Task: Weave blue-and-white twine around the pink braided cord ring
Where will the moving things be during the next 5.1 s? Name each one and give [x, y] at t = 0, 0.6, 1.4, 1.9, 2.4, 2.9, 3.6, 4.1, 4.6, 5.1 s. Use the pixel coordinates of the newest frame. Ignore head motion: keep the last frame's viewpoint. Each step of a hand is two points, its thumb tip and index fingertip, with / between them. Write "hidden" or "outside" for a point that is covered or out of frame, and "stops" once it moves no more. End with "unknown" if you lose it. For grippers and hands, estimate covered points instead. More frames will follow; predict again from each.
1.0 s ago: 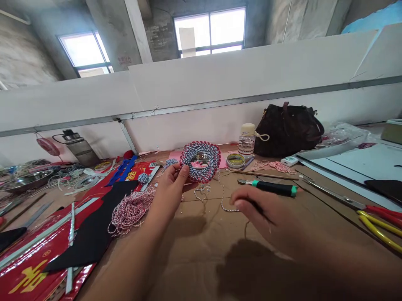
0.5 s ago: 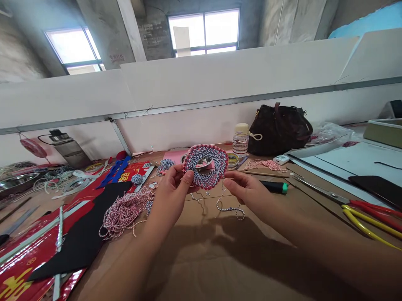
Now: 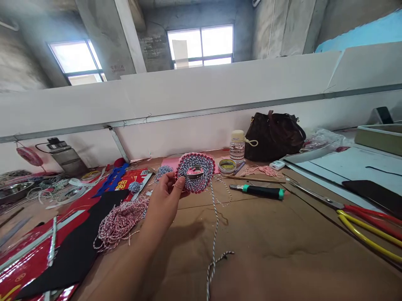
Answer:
pink and blue woven ring: [195, 171] [204, 177] [203, 175] [209, 180] [205, 178] [199, 173] [204, 176] [205, 177] [210, 180] [206, 177]
blue-and-white twine strand: [214, 251] [214, 254] [209, 255] [209, 258] [206, 260] [204, 258] [206, 260] [205, 262] [205, 261] [206, 258]
thin wire needle: hidden hidden hidden hidden hidden [205, 205] [215, 201] [213, 204] hidden hidden
left hand: [185, 176]/[181, 176] [196, 184]/[190, 179] [195, 183]/[188, 179] [199, 182]/[199, 189] [196, 181]/[196, 187] [189, 176]/[188, 181] [194, 180]/[189, 183] [195, 181]/[191, 182] [200, 183]/[197, 187] [196, 179]/[196, 185]
right hand: outside [216, 214]/[223, 228] [218, 193]/[220, 201] [206, 223]/[204, 231] [212, 229]/[203, 222] [233, 210]/[213, 210] [232, 205]/[230, 216] [229, 216]/[221, 222] [216, 226]/[215, 223] [221, 208]/[219, 207]

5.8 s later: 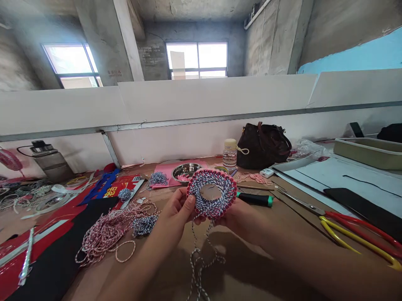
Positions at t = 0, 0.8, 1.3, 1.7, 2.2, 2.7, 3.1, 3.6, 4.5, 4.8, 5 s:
pink and blue woven ring: [212, 193] [196, 183] [198, 184] [200, 185] [201, 186] [199, 184] [203, 187] [202, 187] [204, 191] [203, 191] [201, 187]
blue-and-white twine strand: [200, 259] [195, 267] [197, 248] [201, 245] [202, 228] [235, 208] [208, 227] [231, 210] stops
thin wire needle: hidden [219, 185] hidden hidden hidden [231, 177] hidden hidden hidden hidden [226, 180]
left hand: [199, 194]/[198, 196] [184, 183]/[183, 188] [187, 185]/[186, 189] [188, 186]/[187, 189] [189, 186]/[188, 191] [187, 185]/[187, 186] [188, 187]/[190, 189] [189, 187]/[188, 191] [192, 189]/[192, 193] [192, 189]/[191, 193] [189, 189]/[185, 189]
right hand: [209, 206]/[207, 207] [223, 181]/[223, 188] [216, 196]/[213, 192] [219, 188]/[221, 192] [214, 197]/[212, 197] [234, 168]/[238, 175] [206, 213]/[210, 220] [224, 180]/[230, 187] [233, 170]/[223, 174] [230, 176]/[218, 172] [231, 173]/[225, 175]

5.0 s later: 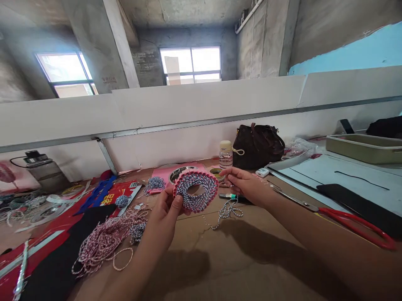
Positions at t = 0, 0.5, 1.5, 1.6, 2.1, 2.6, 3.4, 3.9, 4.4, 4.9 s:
pink and blue woven ring: [196, 191] [193, 189] [197, 194] [197, 194] [203, 200] [198, 197] [188, 194] [183, 187] [193, 191] [184, 186]
blue-and-white twine strand: [228, 210] [227, 211] [227, 210] [227, 211] [229, 212] [223, 215] [200, 216] [203, 230] [212, 210] [199, 230]
left hand: [184, 193]/[181, 193] [181, 189]/[180, 192] [186, 191]/[186, 196] [186, 191]/[186, 196] [191, 195]/[191, 199] [189, 195]/[186, 197] [180, 191]/[175, 195] [175, 190]/[168, 192] [182, 194]/[176, 194] [176, 191]/[170, 191]
right hand: [225, 175]/[220, 176] [223, 179]/[225, 182] [223, 181]/[222, 184] [223, 182]/[222, 184] [220, 188]/[220, 190] [211, 197]/[205, 199] [203, 226]/[201, 230] [205, 217]/[211, 227] [209, 200]/[208, 205] [196, 270]/[205, 276]

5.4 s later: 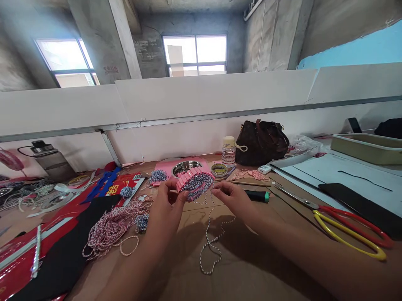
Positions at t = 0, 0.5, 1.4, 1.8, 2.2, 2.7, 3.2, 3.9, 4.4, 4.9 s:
pink and blue woven ring: [195, 184] [187, 180] [193, 178] [195, 179] [196, 180] [201, 183] [197, 178] [184, 173] [169, 169] [177, 170]
blue-and-white twine strand: [210, 244] [196, 234] [208, 247] [209, 246] [209, 247] [209, 248] [210, 245] [203, 217] [197, 196] hidden
left hand: [186, 189]/[179, 187] [176, 182]/[171, 185] [187, 186]/[181, 187] [190, 188]/[184, 189] [190, 188]/[186, 188] [194, 191]/[190, 190] [188, 188]/[187, 187] [178, 181]/[176, 186] [163, 178]/[163, 180] [169, 178]/[168, 180]
right hand: [212, 189]/[212, 193] [200, 296]/[203, 296] [217, 207]/[211, 210] [216, 209]/[206, 205] [216, 209]/[208, 207] [204, 222]/[197, 216] [217, 183]/[216, 193] [231, 168]/[231, 173] [226, 189]/[229, 190] unknown

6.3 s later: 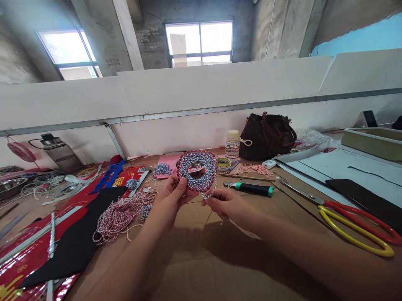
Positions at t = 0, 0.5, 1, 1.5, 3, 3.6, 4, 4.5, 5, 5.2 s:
pink and blue woven ring: [197, 171] [189, 167] [200, 183] [211, 200] [194, 235] [192, 239] [198, 238] stops
blue-and-white twine strand: [211, 194] [203, 213] [203, 219] [231, 215] [223, 226] [221, 230] [224, 230] stops
thin wire needle: [209, 217] hidden hidden hidden [212, 191] [206, 203] [211, 199] [231, 166] [221, 194] [219, 192]
left hand: [188, 177]/[187, 177] [182, 173]/[180, 177] [195, 185]/[188, 187] [203, 206]/[202, 194] [207, 208]/[210, 209] [207, 215]/[213, 219] [205, 205]/[214, 206] [213, 205]/[211, 216] [216, 203]/[219, 200] [217, 204]/[220, 204]
right hand: [203, 197]/[202, 204] [209, 229]/[208, 233] [213, 233]/[214, 239] [218, 188]/[220, 196] [222, 184]/[224, 194] [216, 198]/[215, 207] [213, 199]/[211, 206] [233, 160]/[227, 167] [226, 176]/[216, 185] [226, 174]/[220, 184]

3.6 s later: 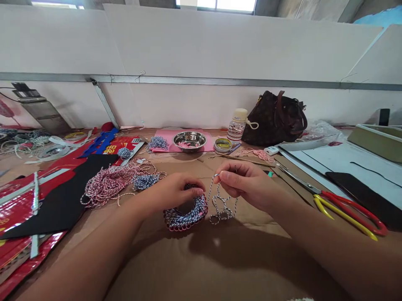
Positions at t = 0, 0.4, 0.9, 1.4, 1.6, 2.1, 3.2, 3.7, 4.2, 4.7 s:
thin wire needle: [207, 178] [211, 176] [237, 144] [225, 170] [222, 169] [211, 164] [217, 172] [219, 174] [222, 162] [222, 161]
left hand: [203, 191]/[209, 196] [203, 181]/[213, 184] [213, 182]/[208, 193] [216, 181]/[219, 178] [217, 182]/[220, 182] [212, 178]/[213, 181] [209, 175]/[212, 176] [210, 179]/[216, 178] [211, 182]/[217, 181] [211, 184]/[217, 183]
right hand: [219, 174]/[216, 184] [215, 176]/[211, 183] [241, 137]/[233, 145] [235, 151]/[221, 161] [234, 150]/[224, 161] [227, 164]/[220, 154] [224, 163]/[226, 172] [221, 166]/[221, 173] [219, 168]/[221, 174] [217, 171]/[220, 178]

